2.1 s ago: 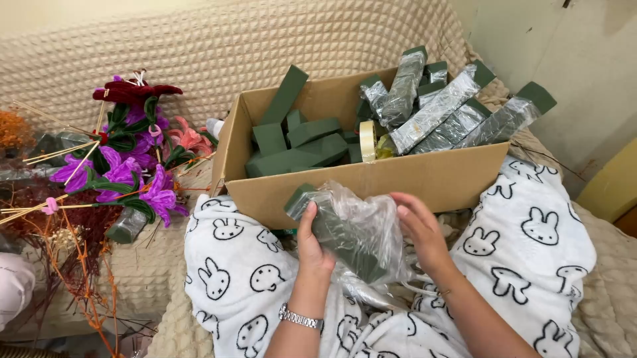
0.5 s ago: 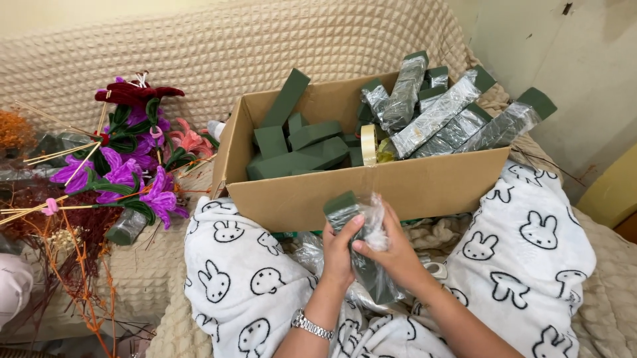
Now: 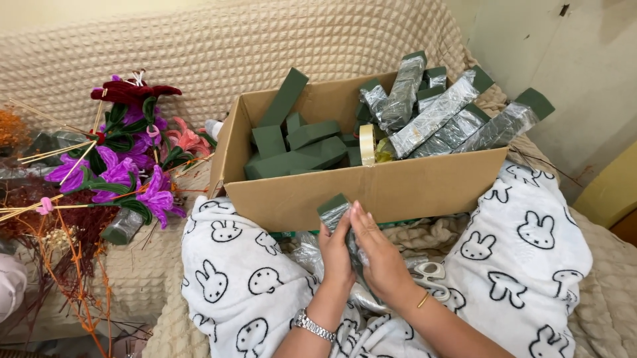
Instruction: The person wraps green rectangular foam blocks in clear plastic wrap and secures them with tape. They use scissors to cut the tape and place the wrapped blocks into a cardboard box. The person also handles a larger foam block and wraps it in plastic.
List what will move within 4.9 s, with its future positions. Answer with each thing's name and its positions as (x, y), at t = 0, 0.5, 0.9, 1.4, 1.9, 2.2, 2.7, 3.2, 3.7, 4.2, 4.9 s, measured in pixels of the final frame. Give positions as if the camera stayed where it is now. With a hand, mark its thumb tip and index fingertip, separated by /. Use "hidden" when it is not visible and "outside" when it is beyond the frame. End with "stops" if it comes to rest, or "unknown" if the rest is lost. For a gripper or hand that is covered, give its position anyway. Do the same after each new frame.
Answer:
green foam block in clear plastic wrap: (353, 244) (352, 246) (349, 243) (350, 246) (354, 243) (355, 242) (349, 245) (371, 217) (356, 220) (348, 224) (384, 246)
left hand: (352, 212)/(346, 208) (340, 227)/(349, 207) (335, 212)/(338, 226) (318, 215)/(356, 220) (308, 219)/(350, 216) (308, 212)/(350, 217) (322, 205)/(340, 210) (388, 224)/(356, 207) (373, 213)/(359, 212) (376, 216)/(339, 208) (402, 265)/(366, 195)
right hand: (376, 261)/(351, 212) (373, 252)/(351, 222) (348, 260)/(335, 232) (314, 292)/(332, 221) (307, 287)/(305, 233) (330, 264)/(303, 251) (335, 263)/(343, 244) (363, 233)/(387, 228) (357, 245)/(356, 217) (377, 223)/(381, 200) (392, 221)/(388, 200)

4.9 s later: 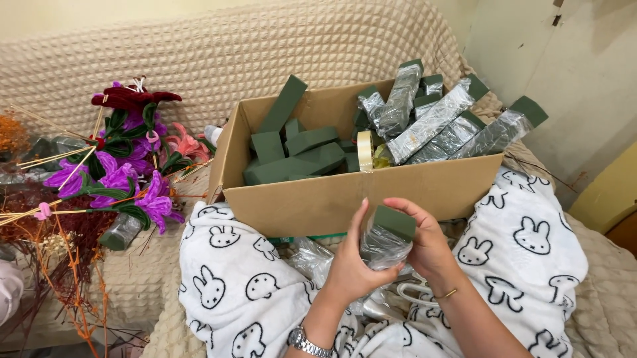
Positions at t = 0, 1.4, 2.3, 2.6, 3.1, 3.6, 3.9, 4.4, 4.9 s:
green foam block in clear plastic wrap: (383, 249) (364, 265) (363, 271) (359, 270) (360, 272) (365, 275) (364, 274) (366, 277) (368, 278)
roll of clear tape: (364, 151) (364, 151) (378, 156) (416, 192) (436, 221) (394, 222) (414, 238) (415, 251) (424, 256)
left hand: (401, 267)/(365, 198) (387, 241)/(372, 228) (360, 224)/(347, 231) (355, 222)/(346, 228) (359, 226)/(349, 231) (363, 228)/(353, 233) (361, 226)/(348, 235) (362, 228)/(351, 234) (370, 227)/(356, 235)
right hand: (391, 224)/(386, 203) (383, 148)/(374, 138) (394, 152)/(375, 153) (369, 201)/(405, 191) (393, 203)/(395, 214) (359, 201)/(361, 209) (377, 222)/(381, 230) (384, 238)/(367, 240) (390, 244)/(374, 239)

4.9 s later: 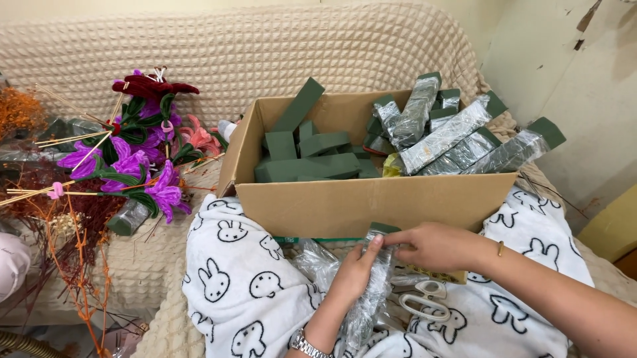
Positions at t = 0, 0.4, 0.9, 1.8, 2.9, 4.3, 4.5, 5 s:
green foam block in clear plastic wrap: (372, 284) (369, 279) (373, 282) (372, 284) (406, 291) (365, 252) (365, 240) (354, 229)
roll of clear tape: (431, 267) (424, 260) (423, 265) (420, 260) (399, 235) (425, 251) (419, 216) (392, 200)
left hand: (380, 234)/(363, 241) (357, 228)/(369, 235) (369, 231)/(370, 234) (372, 231)/(393, 246) (433, 276)/(407, 277) (371, 214)/(361, 228) (362, 203)/(360, 216) (343, 187)/(337, 202)
right hand: (398, 253)/(381, 246) (391, 257)/(369, 221) (380, 245)/(395, 198) (406, 263)/(404, 270) (419, 241)/(381, 237) (399, 223)/(407, 202) (404, 182)/(416, 182) (393, 155)/(402, 148)

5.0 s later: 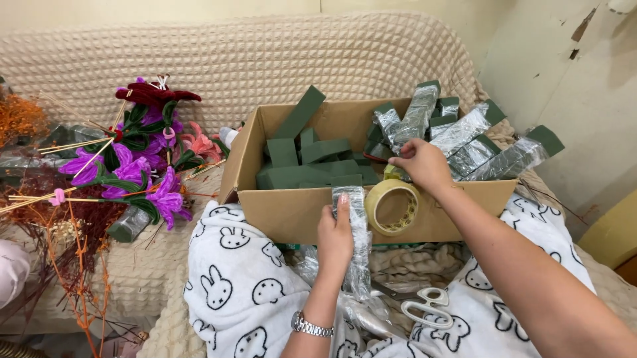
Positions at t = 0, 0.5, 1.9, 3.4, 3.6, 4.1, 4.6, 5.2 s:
green foam block in clear plastic wrap: (355, 237) (356, 240) (366, 264) stops
roll of clear tape: (392, 207) (394, 211) (405, 242) stops
left hand: (344, 194)/(338, 209) (349, 200)/(344, 214) (362, 224)/(356, 236) stops
right hand: (393, 163)/(402, 155) (399, 165)/(402, 169) (409, 153)/(409, 146) (407, 159)/(408, 159) (408, 159)/(408, 159) (412, 162)/(407, 160) (409, 161)/(407, 160) (422, 143)/(435, 163)

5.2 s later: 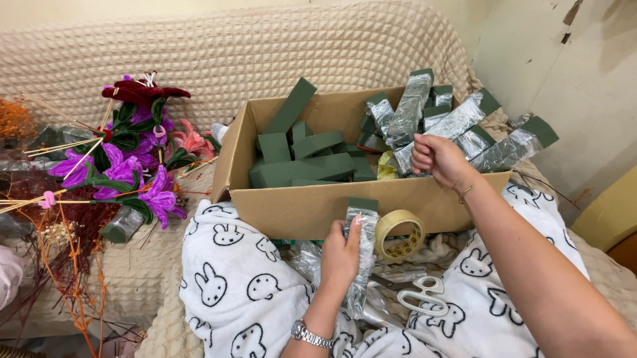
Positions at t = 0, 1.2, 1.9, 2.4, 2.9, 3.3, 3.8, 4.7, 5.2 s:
green foam block in clear plastic wrap: (362, 258) (363, 257) (367, 250) (367, 257) (366, 252) (369, 259) (372, 268) (376, 207) (380, 234)
roll of clear tape: (399, 235) (411, 223) (422, 211) (421, 221) (423, 227) (420, 234) (422, 255) (428, 236) (430, 246)
left hand: (358, 216)/(352, 229) (363, 214)/(361, 229) (379, 222)/(357, 228) (375, 215)/(371, 231) (359, 209)/(367, 224) (368, 206)/(384, 235) (370, 221)/(387, 259) (381, 241)/(376, 214) (400, 263)/(383, 249)
right hand: (415, 133)/(428, 152) (393, 225)/(402, 217) (394, 205)/(415, 204) (398, 215)/(417, 214) (404, 227)/(420, 224) (394, 226)/(402, 238) (404, 241)/(385, 235) (414, 201)/(410, 211) (397, 220)/(395, 222)

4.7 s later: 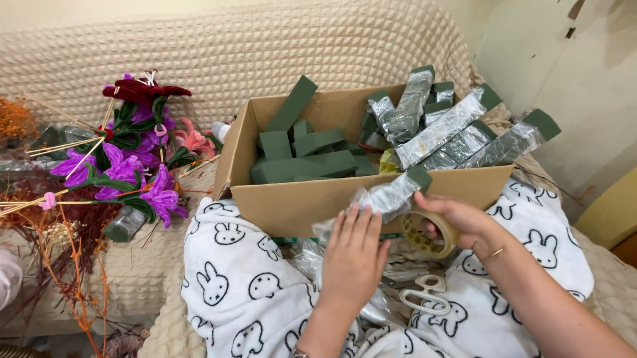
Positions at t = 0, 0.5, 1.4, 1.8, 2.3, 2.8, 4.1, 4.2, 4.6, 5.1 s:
green foam block in clear plastic wrap: (376, 204) (380, 232) (394, 266) (411, 279) (367, 234) (365, 237) (380, 250) (373, 244) (367, 238) (413, 287)
roll of clear tape: (429, 233) (430, 244) (433, 269) (397, 221) (410, 228) (434, 265) (424, 215) (437, 230) (445, 266) (372, 253)
left hand: (381, 239)/(376, 211) (400, 261)/(383, 247) (393, 293)/(407, 272) (408, 313)/(396, 298) (388, 254)/(377, 241) (378, 257)/(381, 242) (398, 272)/(395, 260) (394, 268)/(393, 243) (380, 257)/(381, 242) (417, 330)/(432, 264)
right hand: (415, 198)/(411, 208) (397, 218)/(395, 219) (422, 206)/(390, 237) (381, 177)/(369, 221) (402, 214)/(412, 253) (413, 262)/(435, 288) (483, 227)/(392, 214) (514, 231)/(423, 257) (431, 258)/(439, 277) (394, 257)/(370, 215)

